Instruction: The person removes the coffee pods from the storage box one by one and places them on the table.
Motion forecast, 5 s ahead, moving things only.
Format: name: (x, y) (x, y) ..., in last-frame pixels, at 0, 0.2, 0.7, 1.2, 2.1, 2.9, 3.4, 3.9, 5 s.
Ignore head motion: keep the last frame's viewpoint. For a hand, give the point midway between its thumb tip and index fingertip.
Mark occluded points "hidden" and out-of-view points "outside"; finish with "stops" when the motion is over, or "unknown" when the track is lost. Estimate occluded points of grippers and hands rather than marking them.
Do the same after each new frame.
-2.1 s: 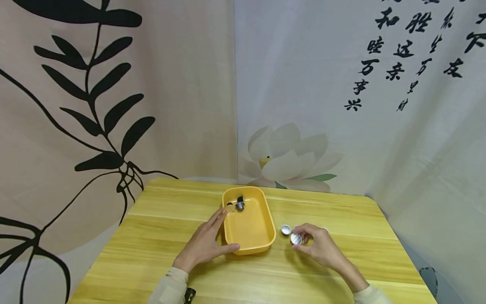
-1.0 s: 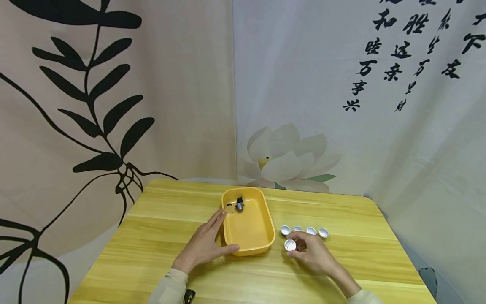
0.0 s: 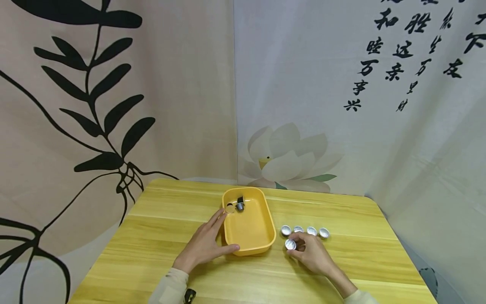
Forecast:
right hand: (283, 246) (282, 246) (282, 246) (282, 246) (282, 246) (290, 246) (295, 236) (291, 228) (265, 216)

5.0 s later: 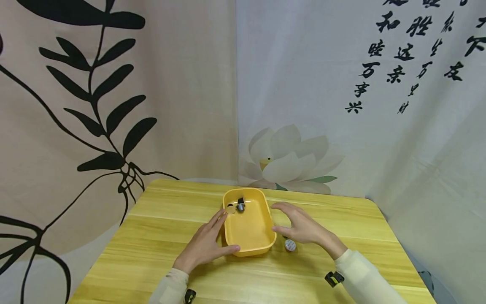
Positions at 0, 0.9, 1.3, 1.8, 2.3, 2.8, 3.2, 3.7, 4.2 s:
black coffee pod with silver lid: (241, 207) (241, 207) (241, 207) (241, 207) (241, 208) (245, 216) stops
right hand: (266, 216) (248, 210) (244, 209) (238, 210) (236, 212) (239, 218) (240, 222) (241, 223) (240, 218)

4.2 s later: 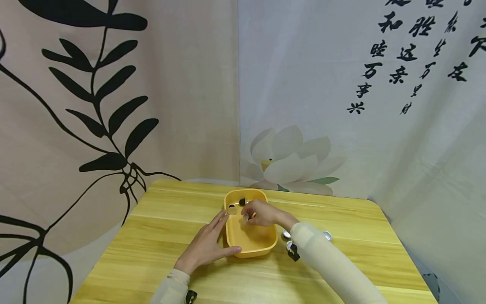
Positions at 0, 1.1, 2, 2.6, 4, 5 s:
black coffee pod with silver lid: (248, 218) (257, 216) (271, 219) (283, 225) (309, 241) (308, 245)
right hand: (241, 219) (249, 219) (262, 220) (275, 227) (302, 242) (300, 247)

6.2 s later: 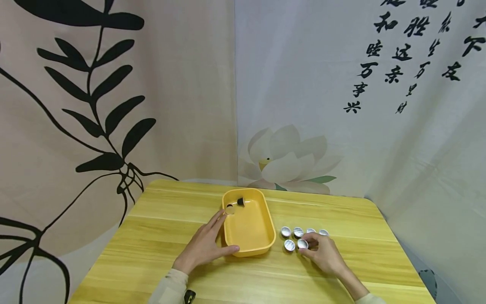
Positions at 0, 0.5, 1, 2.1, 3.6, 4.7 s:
right hand: (294, 246) (294, 246) (294, 246) (303, 243) (286, 216) (251, 206)

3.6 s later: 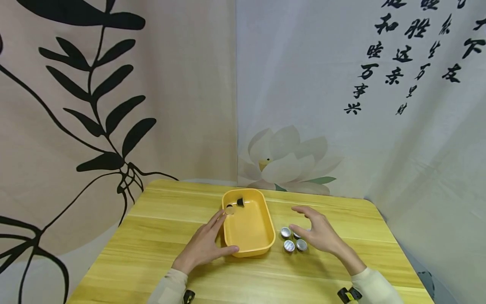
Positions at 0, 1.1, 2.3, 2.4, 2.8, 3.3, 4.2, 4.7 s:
black coffee pod with silver lid: (240, 202) (240, 202) (240, 202) (240, 202) (241, 203) (243, 205) (245, 212) (245, 211)
right hand: (286, 217) (251, 206) (238, 204) (238, 204) (237, 206) (238, 208) (239, 214) (239, 213)

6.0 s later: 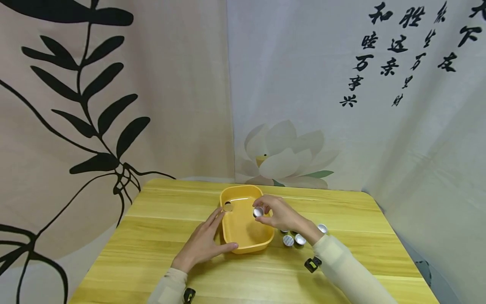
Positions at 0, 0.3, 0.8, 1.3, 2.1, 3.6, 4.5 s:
black coffee pod with silver lid: (257, 213) (260, 213) (266, 215) (279, 222) (311, 230) (315, 240) (314, 240)
right hand: (250, 214) (253, 214) (257, 216) (270, 224) (303, 231) (307, 242) (306, 242)

